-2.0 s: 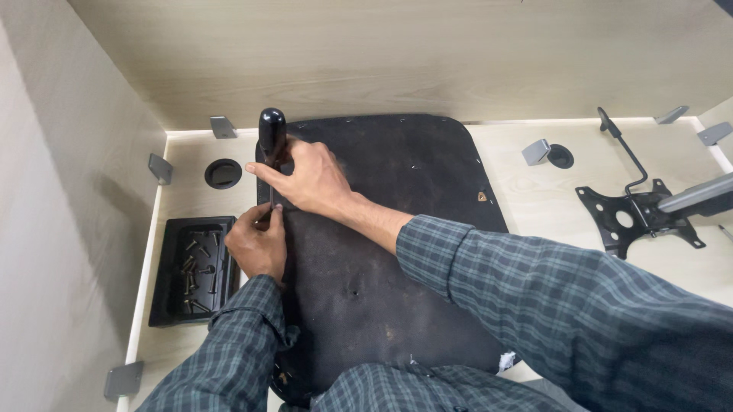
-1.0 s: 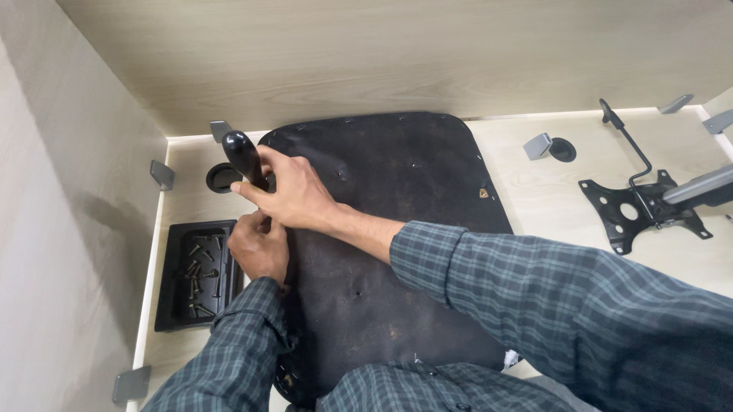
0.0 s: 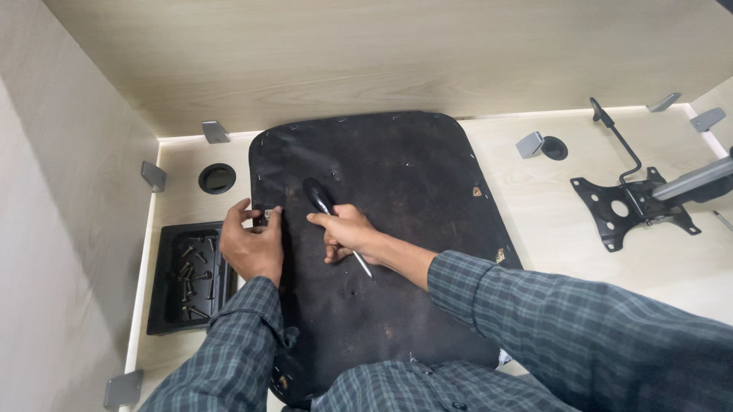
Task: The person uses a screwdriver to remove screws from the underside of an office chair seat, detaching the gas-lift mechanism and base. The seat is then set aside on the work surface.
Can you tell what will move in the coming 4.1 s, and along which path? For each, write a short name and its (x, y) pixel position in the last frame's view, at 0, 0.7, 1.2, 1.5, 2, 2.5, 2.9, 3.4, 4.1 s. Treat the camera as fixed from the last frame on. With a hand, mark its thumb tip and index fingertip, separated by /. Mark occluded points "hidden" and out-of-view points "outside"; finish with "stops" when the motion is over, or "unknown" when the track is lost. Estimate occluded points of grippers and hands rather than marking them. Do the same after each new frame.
black-handled screwdriver: (336, 225) (331, 224) (331, 223) (330, 225) (332, 227) (331, 226) (328, 225) (329, 225) (281, 159)
left hand: (273, 213)/(252, 205) (269, 213)/(258, 200) (266, 220)/(264, 202) (269, 215)/(270, 207) (272, 215)/(266, 210) (267, 221)/(261, 216) (275, 214)/(265, 205) (268, 216)/(256, 208) (266, 217)/(256, 211)
right hand: (313, 216)/(321, 228) (312, 224)/(323, 222) (309, 223)/(320, 224) (311, 226)/(326, 219) (312, 227)/(324, 224) (311, 226)/(325, 223) (309, 227)/(326, 217) (309, 226)/(321, 223) (263, 161)/(267, 160)

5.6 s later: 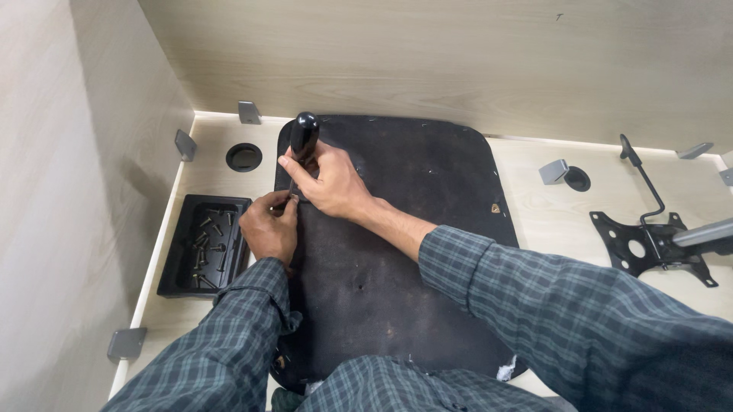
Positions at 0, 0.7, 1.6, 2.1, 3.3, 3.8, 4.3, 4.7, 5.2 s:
black-handled screwdriver: (300, 156) (288, 152) (284, 158) (279, 148) (344, 213) stops
right hand: (282, 160)/(287, 161) (282, 166)/(287, 136) (277, 172)/(274, 151) (272, 162)/(276, 141) (322, 209)/(320, 218) (322, 211)/(319, 219) (321, 212)/(319, 219) (322, 210)/(318, 216) (323, 197)/(319, 211)

